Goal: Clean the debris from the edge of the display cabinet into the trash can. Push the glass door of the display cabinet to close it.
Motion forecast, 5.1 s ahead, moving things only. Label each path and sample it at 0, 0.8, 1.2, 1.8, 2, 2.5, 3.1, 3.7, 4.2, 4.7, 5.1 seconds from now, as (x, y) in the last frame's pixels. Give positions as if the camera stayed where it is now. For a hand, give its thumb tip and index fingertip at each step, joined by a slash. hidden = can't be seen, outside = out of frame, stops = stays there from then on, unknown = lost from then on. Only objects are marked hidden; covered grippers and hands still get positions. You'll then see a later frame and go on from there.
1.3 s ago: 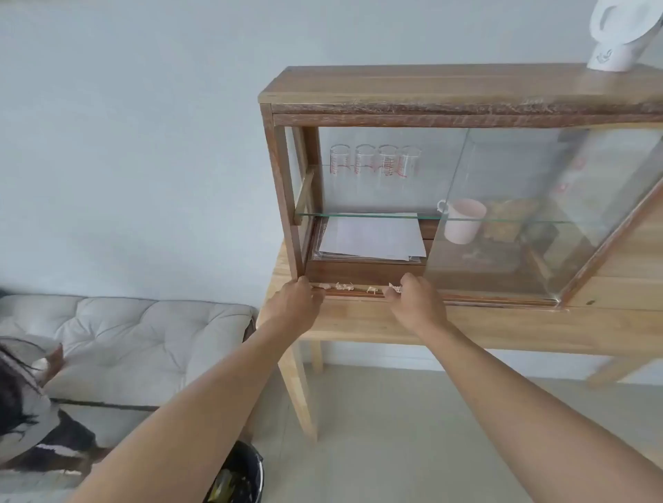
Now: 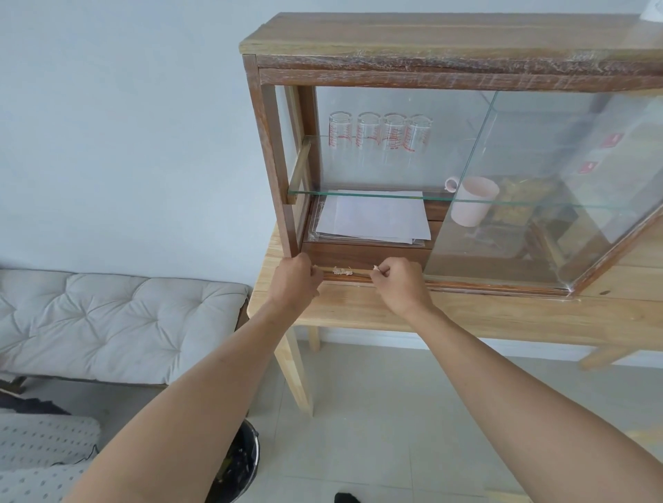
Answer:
pale debris scraps: (376, 269) (217, 383) (205, 448) hidden hidden hidden hidden hidden hidden hidden hidden
left hand: (307, 268)/(303, 284) (184, 417)/(186, 427) (178, 487)/(183, 489) (176, 477)/(168, 474) (149, 467)/(139, 463) (135, 386)/(122, 369) (314, 292)/(303, 279) (350, 269)/(333, 270) (301, 285)/(301, 298) (176, 404)/(181, 416) (184, 464)/(192, 466)
right hand: (377, 272)/(377, 286) (218, 383)/(221, 386) (210, 448)/(209, 453) (208, 445)/(214, 428) (188, 429)/(196, 410) (207, 361)/(219, 338) (371, 297)/(368, 303) (367, 273)/(371, 276) (341, 303)/(342, 307) (275, 390)/(274, 395) (330, 455)/(326, 455)

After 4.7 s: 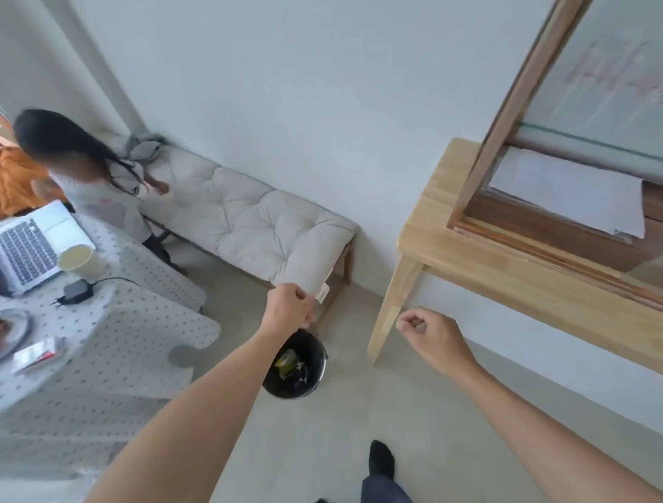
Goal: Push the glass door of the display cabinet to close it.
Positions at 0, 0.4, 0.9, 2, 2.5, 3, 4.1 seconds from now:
left hand: (304, 299)/(305, 311) (277, 352)/(282, 356) (282, 342)/(275, 331) (538, 188)/(493, 118) (531, 192)/(497, 115) (529, 198)/(498, 115) (527, 197)/(499, 118)
right hand: (401, 325)/(398, 329) (410, 407)/(407, 405) (388, 371)/(384, 374) outside outside (632, 229)/outside outside

